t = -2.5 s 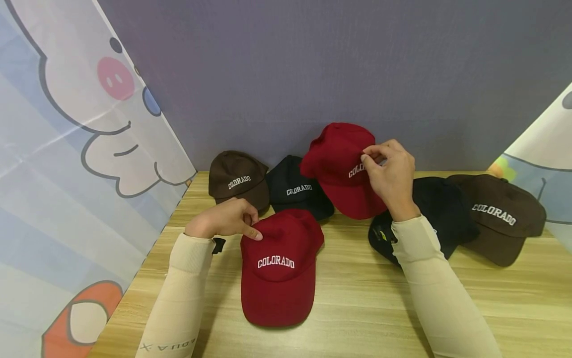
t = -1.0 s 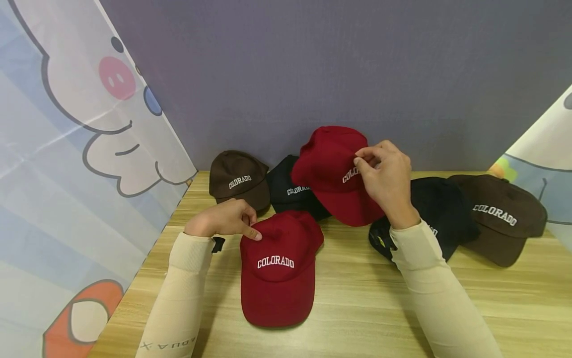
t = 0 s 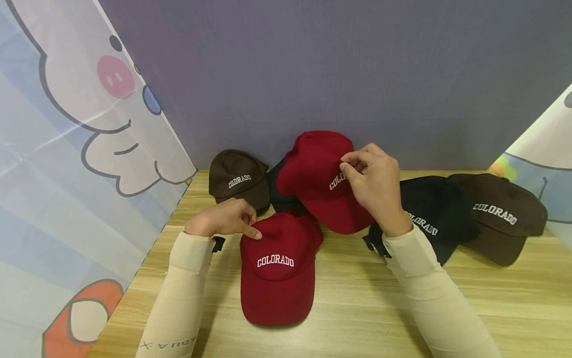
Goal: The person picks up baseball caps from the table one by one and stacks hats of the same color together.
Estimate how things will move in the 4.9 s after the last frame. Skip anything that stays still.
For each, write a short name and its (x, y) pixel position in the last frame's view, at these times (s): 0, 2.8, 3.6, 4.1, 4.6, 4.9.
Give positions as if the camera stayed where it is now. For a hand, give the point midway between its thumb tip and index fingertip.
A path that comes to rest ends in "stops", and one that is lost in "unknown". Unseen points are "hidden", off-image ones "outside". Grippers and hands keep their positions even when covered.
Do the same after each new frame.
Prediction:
red Colorado baseball cap: (323, 179) (274, 223) (273, 244) stops
red Colorado baseball cap: (278, 266) (278, 266) (278, 266) (278, 266) (278, 266) (264, 312)
left hand: (251, 237) (236, 223) (236, 228) (236, 226) stops
right hand: (344, 162) (281, 222) (277, 226) (299, 212) (305, 211) (304, 212)

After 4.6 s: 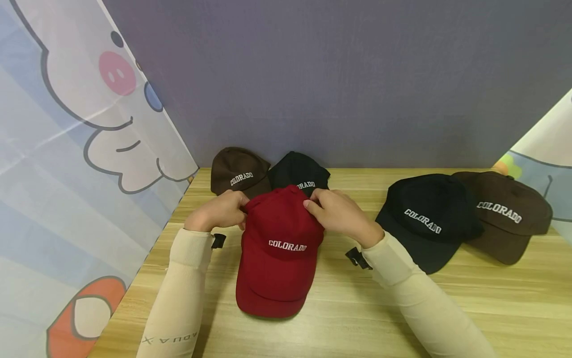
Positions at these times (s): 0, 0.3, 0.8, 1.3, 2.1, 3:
red Colorado baseball cap: (280, 242) (278, 244) (272, 255) (269, 266) (269, 257) (270, 254)
red Colorado baseball cap: (269, 308) (266, 310) (259, 326) (258, 323) (258, 320) (256, 316)
left hand: (239, 223) (239, 221) (238, 221) (248, 213) (273, 224) (272, 219)
right hand: (308, 209) (307, 210) (303, 219) (298, 235) (302, 240) (336, 198)

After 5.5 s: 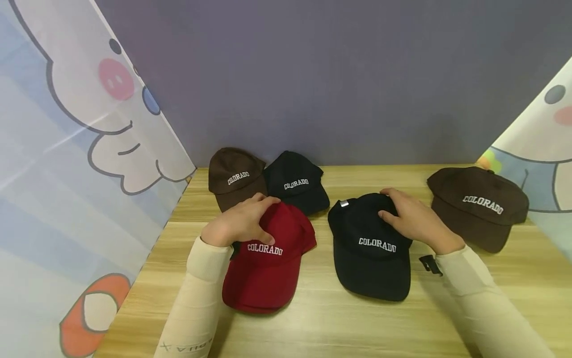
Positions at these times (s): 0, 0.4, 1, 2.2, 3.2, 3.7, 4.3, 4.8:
black Colorado baseball cap: (373, 245) (370, 251) (372, 254) (372, 261) stops
left hand: (274, 223) (274, 223) (348, 283) (370, 321) (363, 313) (364, 308) stops
right hand: (383, 202) (378, 206) (377, 207) (369, 213) (324, 216) (309, 210) (308, 208) (313, 197)

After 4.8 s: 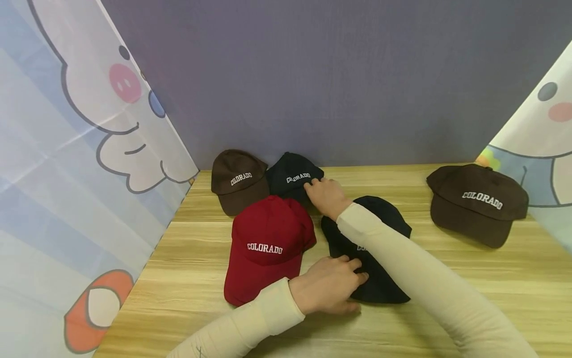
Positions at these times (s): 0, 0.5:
right hand: (313, 195) (325, 169)

